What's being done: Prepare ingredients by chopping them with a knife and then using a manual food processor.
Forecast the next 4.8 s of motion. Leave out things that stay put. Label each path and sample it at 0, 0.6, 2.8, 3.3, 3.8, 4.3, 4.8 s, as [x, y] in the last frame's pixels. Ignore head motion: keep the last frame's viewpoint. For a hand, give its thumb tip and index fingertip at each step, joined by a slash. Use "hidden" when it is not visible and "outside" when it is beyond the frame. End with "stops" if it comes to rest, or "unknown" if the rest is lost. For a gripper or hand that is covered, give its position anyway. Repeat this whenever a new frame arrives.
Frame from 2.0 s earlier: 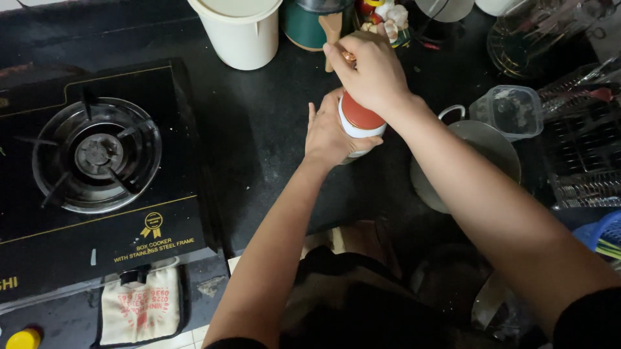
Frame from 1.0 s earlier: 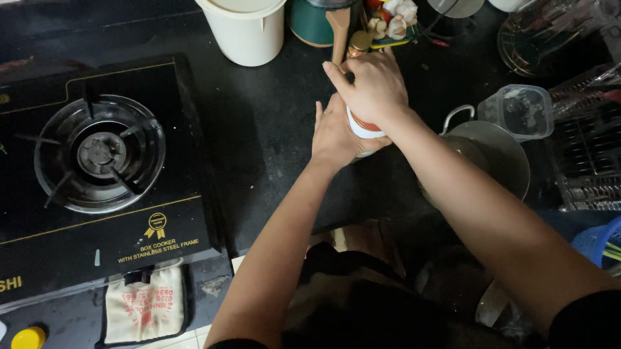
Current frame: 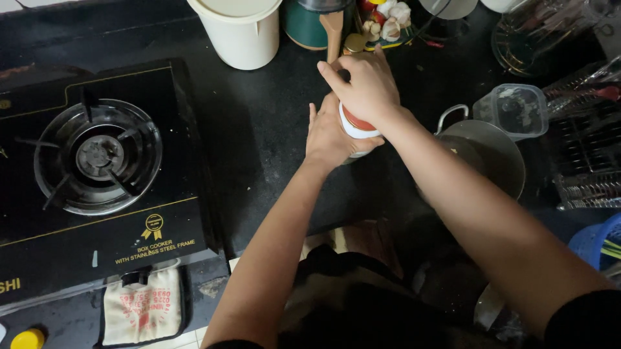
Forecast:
round red chopper lid: hidden hidden [350, 133] [345, 128] [345, 128] [339, 128] [332, 137]
left hand: [379, 142]/[348, 95] [376, 146]/[351, 89] [357, 129]/[337, 96] [362, 145]/[320, 110] [358, 160]/[310, 115] [345, 167]/[308, 121] [340, 177]/[304, 128]
right hand: [321, 67]/[334, 77] [352, 73]/[349, 67] unknown

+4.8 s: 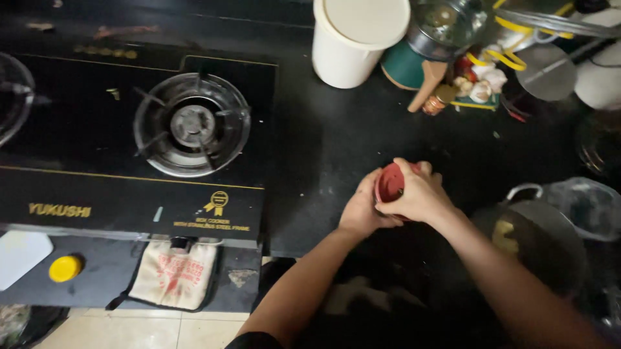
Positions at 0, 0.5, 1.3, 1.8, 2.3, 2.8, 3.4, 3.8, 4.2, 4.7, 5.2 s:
round red chopper lid: [398, 184] [417, 180] [466, 184] [440, 215] [402, 171] [412, 178] [421, 187] [418, 190] [420, 187] [413, 185] [410, 186]
left hand: [400, 226]/[379, 169] [403, 228]/[377, 169] [395, 231]/[364, 175] [405, 169]/[415, 183] [377, 171]/[385, 176] [394, 197]/[399, 198] [408, 205]/[408, 208] [406, 207]/[410, 210] [408, 204]/[412, 205] [400, 201]/[405, 201] [394, 199]/[402, 199]
right hand: [377, 209]/[399, 161] [410, 187]/[416, 149] [529, 178]/[475, 158] [497, 186]/[427, 183] [471, 180]/[442, 177] [467, 198]/[421, 188] [462, 196]/[442, 175] [434, 221]/[433, 183] [417, 232]/[420, 191] [412, 230]/[407, 195] [411, 232]/[396, 205]

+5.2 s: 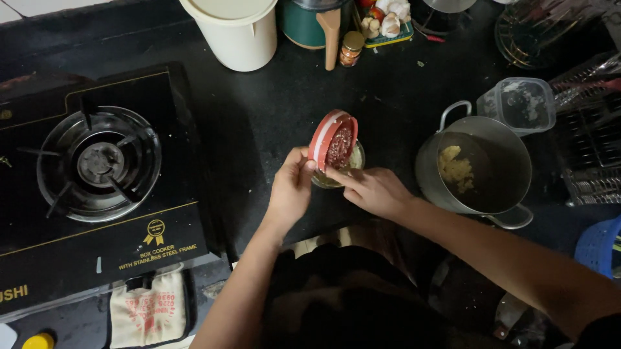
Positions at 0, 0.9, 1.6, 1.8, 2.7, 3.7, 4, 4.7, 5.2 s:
round red chopper lid: [333, 141] [333, 145] [333, 140] [336, 141] [335, 142] [320, 136] [317, 136] [320, 133] [322, 136]
left hand: [314, 161]/[321, 158] [313, 160]/[320, 157] [310, 159]/[319, 157] [314, 160]/[322, 159] [313, 164]/[321, 166] [299, 164]/[305, 161] [297, 162]/[303, 156] [307, 166]/[313, 160] [305, 166]/[311, 160]
right hand: [349, 184]/[324, 165] [362, 178]/[334, 170] [358, 178]/[356, 136] [346, 195]/[351, 153] [345, 189]/[340, 163] [340, 181]/[349, 178] [348, 169]/[354, 162] [326, 150]/[343, 129] [318, 151]/[332, 111]

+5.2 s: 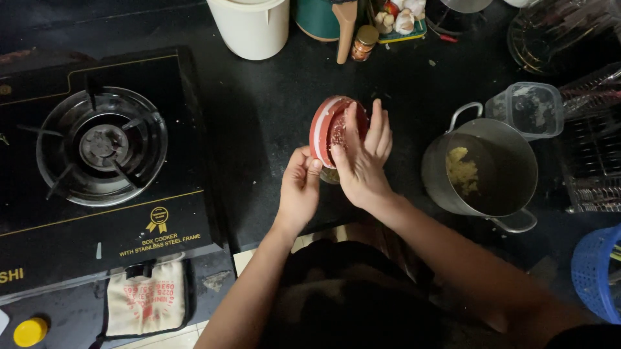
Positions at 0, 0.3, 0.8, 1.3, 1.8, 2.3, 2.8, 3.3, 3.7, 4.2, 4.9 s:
round red chopper lid: [337, 130] [339, 129] [344, 134] [347, 139] [344, 130] [342, 118] stops
left hand: [317, 159]/[324, 154] [315, 155]/[322, 149] [318, 151]/[327, 144] [319, 148]/[328, 143] [316, 143]/[326, 140] [317, 141]/[327, 136] [317, 142]/[326, 139] [318, 143]/[327, 140] [318, 143]/[326, 139] [315, 139]/[325, 135] [313, 138]/[322, 132]
right hand: [332, 145]/[348, 106] [336, 158]/[348, 109] [341, 173]/[339, 127] [357, 179]/[336, 152] [364, 172]/[348, 133] [363, 127]/[366, 104] [343, 139]/[342, 105] [346, 158]/[329, 141] [361, 161]/[343, 150] [363, 156]/[351, 137] [359, 159]/[349, 137]

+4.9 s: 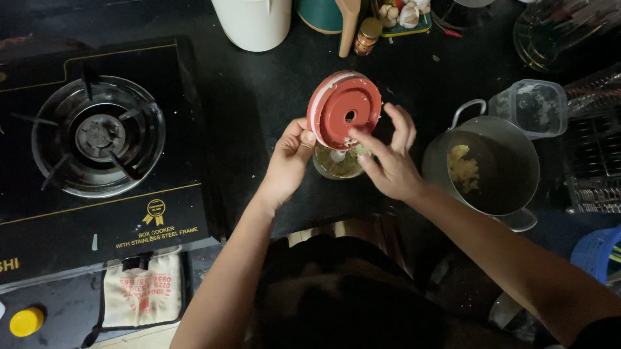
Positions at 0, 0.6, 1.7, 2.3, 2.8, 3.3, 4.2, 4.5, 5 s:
round red chopper lid: [344, 111] [347, 111] [355, 117] [358, 125] [353, 120] [328, 108] [292, 110] [272, 126] [261, 140]
left hand: [313, 131]/[322, 125] [318, 133]/[327, 128] [336, 147]/[339, 147] [338, 155]/[340, 153] [330, 148]/[331, 146] [310, 139]/[315, 139] [278, 140]/[283, 132] [261, 153]/[264, 147] [250, 168]/[254, 161]
right hand: [358, 154]/[349, 131] [340, 162]/[331, 142] [354, 158]/[356, 139] [347, 178]/[341, 154] [361, 183]/[339, 149] [350, 179]/[336, 164] [346, 164]/[354, 156] [335, 160]/[342, 153] [367, 144]/[366, 137]

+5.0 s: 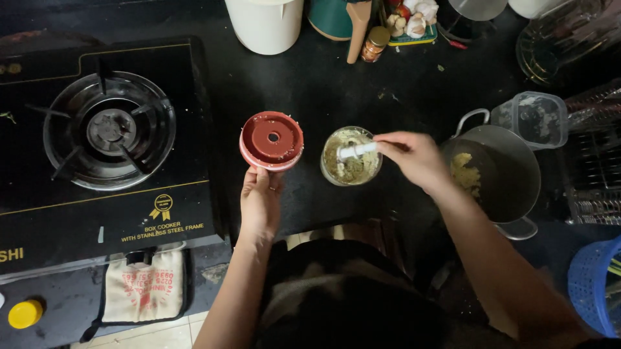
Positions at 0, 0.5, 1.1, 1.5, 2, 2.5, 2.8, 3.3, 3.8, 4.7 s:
round red chopper lid: [272, 141] [287, 141] [287, 143] [285, 144] [285, 144] [290, 142] [339, 134] [362, 153] [357, 154] [390, 123]
white chopper blade shaft: [357, 150] [376, 151] [369, 155] [348, 160] [347, 164] [346, 163] [348, 164] hidden hidden hidden
left hand: [260, 168]/[264, 161] [272, 169]/[276, 162] [273, 172]/[277, 164] [272, 170]/[275, 162] [270, 170]/[275, 162] [276, 170]/[281, 163] [322, 167]/[326, 167] [349, 185]/[357, 178] [352, 188]/[356, 178] [389, 142]/[397, 120]
right hand: [377, 149]/[376, 142] [401, 152]/[399, 147] [391, 154]/[390, 147] [354, 159]/[356, 156] [351, 164]/[353, 160] [344, 165]/[350, 159] [385, 140]/[386, 135] [412, 149]/[409, 141] [373, 146]/[378, 117] [461, 97]/[461, 67]

